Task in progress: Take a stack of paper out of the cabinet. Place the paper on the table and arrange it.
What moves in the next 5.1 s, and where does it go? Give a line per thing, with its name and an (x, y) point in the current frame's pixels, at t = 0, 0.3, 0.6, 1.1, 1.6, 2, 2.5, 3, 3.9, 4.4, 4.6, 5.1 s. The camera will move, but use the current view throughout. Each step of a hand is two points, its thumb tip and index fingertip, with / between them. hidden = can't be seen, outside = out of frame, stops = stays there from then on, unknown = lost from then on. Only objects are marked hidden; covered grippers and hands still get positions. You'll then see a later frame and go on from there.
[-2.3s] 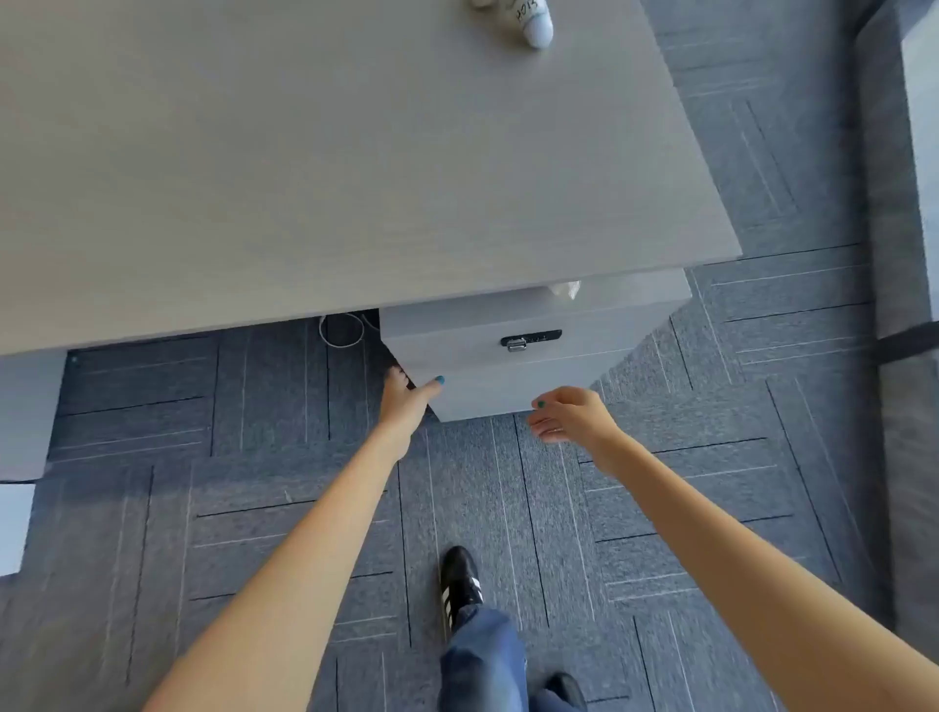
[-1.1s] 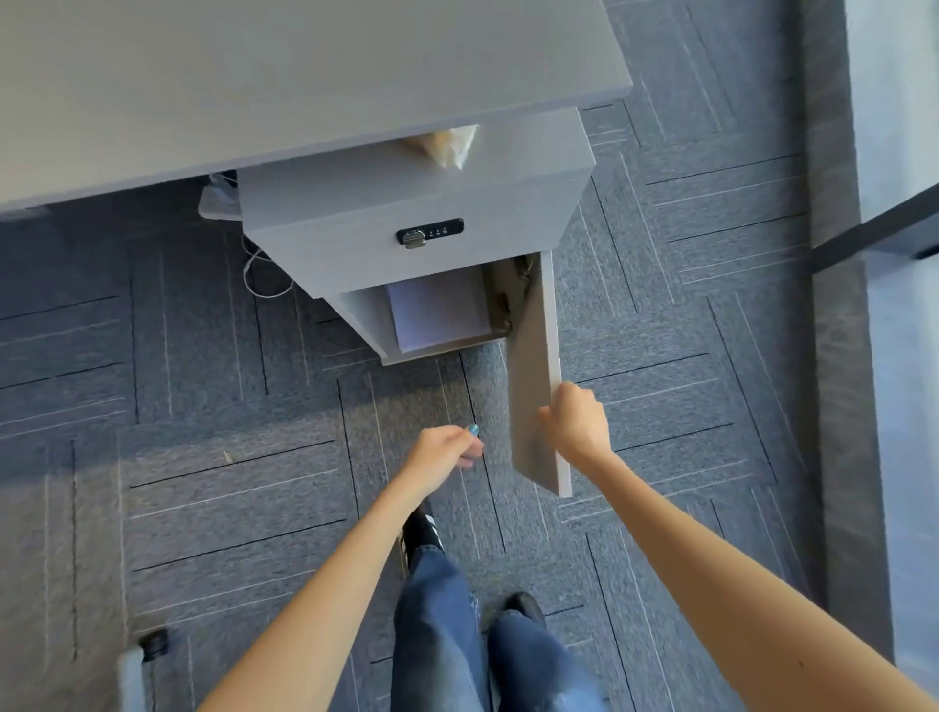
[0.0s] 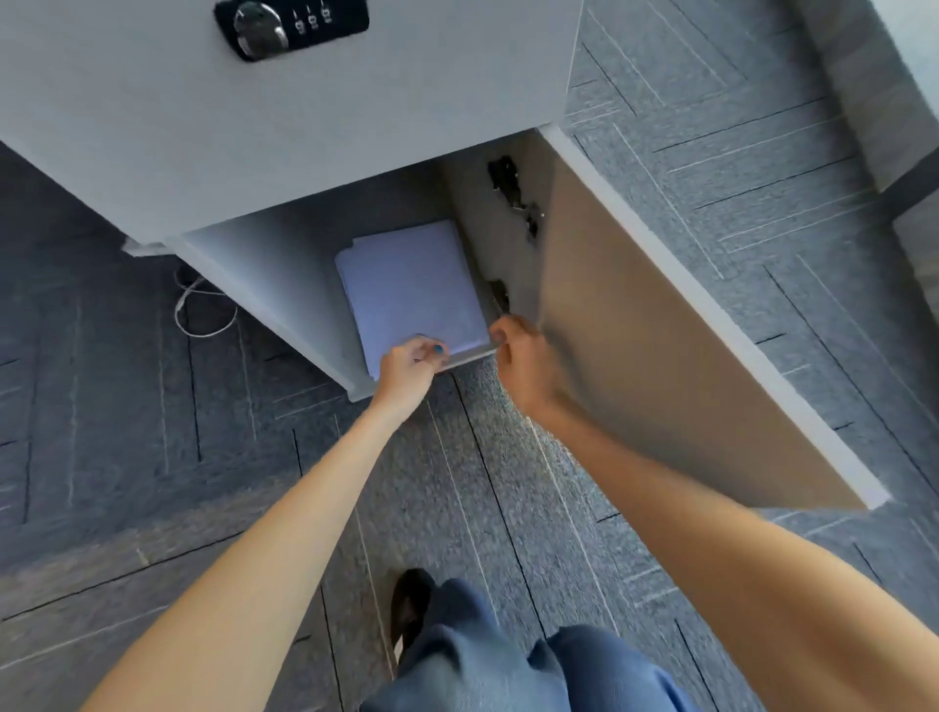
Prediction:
stack of white paper: (412, 294) (412, 294) (412, 294) (405, 303) (406, 303) (404, 301) (400, 315) (413, 330) (328, 503) hidden hidden hidden
left hand: (441, 359)/(451, 357) (414, 357)/(421, 357) (381, 353)/(389, 351) (388, 347)/(355, 342) (390, 335)/(370, 342) (378, 331)/(371, 321) (388, 356)/(376, 341) (388, 348)/(390, 347) (256, 574)/(279, 549) unknown
right hand: (512, 349)/(494, 336) (479, 350)/(468, 345) (460, 334)/(462, 341) (455, 337)/(460, 327) (452, 341)/(459, 328) (454, 332)/(473, 314) (442, 325)/(448, 310) (451, 360)/(459, 340) (568, 595)/(550, 537) unknown

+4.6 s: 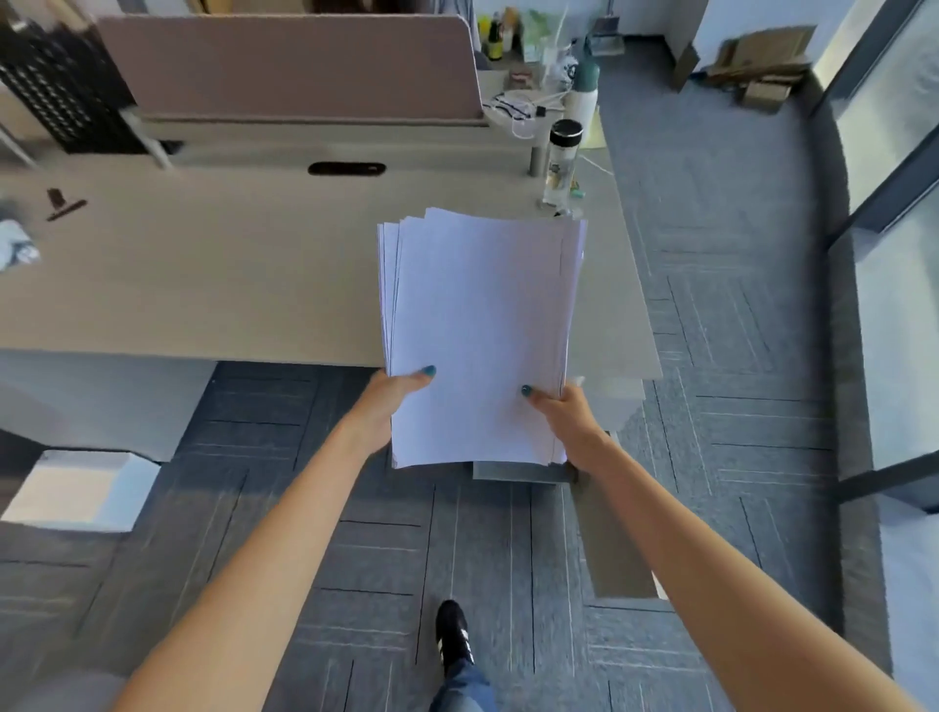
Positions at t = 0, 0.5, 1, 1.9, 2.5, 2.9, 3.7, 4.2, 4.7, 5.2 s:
stack of white paper: (480, 341) (417, 204) (431, 167) (422, 176) (418, 163) (417, 156) (419, 164) (417, 171) (411, 198) (421, 230)
left hand: (438, 372)/(436, 364) (378, 217)/(382, 216) (393, 169)/(388, 160) (382, 159)/(384, 153) (380, 133)/(380, 122) (364, 93)/(381, 123) (382, 145)/(387, 121) (395, 146)/(404, 143) (397, 153)/(403, 157) (404, 188)/(399, 191)
right hand: (526, 390)/(524, 381) (460, 249)/(462, 250) (467, 217)/(463, 213) (457, 193)/(460, 177) (449, 181)/(442, 160) (448, 181)/(444, 162) (459, 167)/(450, 152) (442, 159)/(444, 147) (436, 173)/(436, 172) (456, 204)/(461, 201)

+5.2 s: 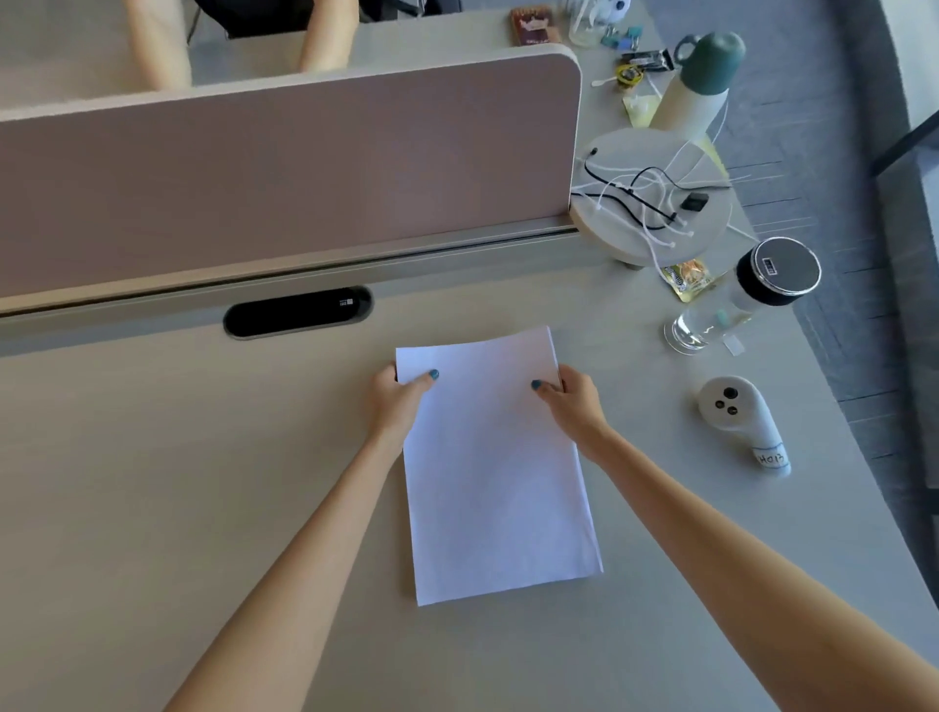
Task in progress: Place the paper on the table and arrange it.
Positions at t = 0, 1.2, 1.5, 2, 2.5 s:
left hand: (436, 375)/(427, 381) (419, 539)/(413, 491) (429, 540)/(426, 486) (461, 481)/(450, 434) (477, 479)/(463, 436)
right hand: (538, 386)/(552, 393) (562, 530)/(578, 477) (562, 529)/(580, 471) (519, 473)/(524, 420) (511, 475)/(510, 430)

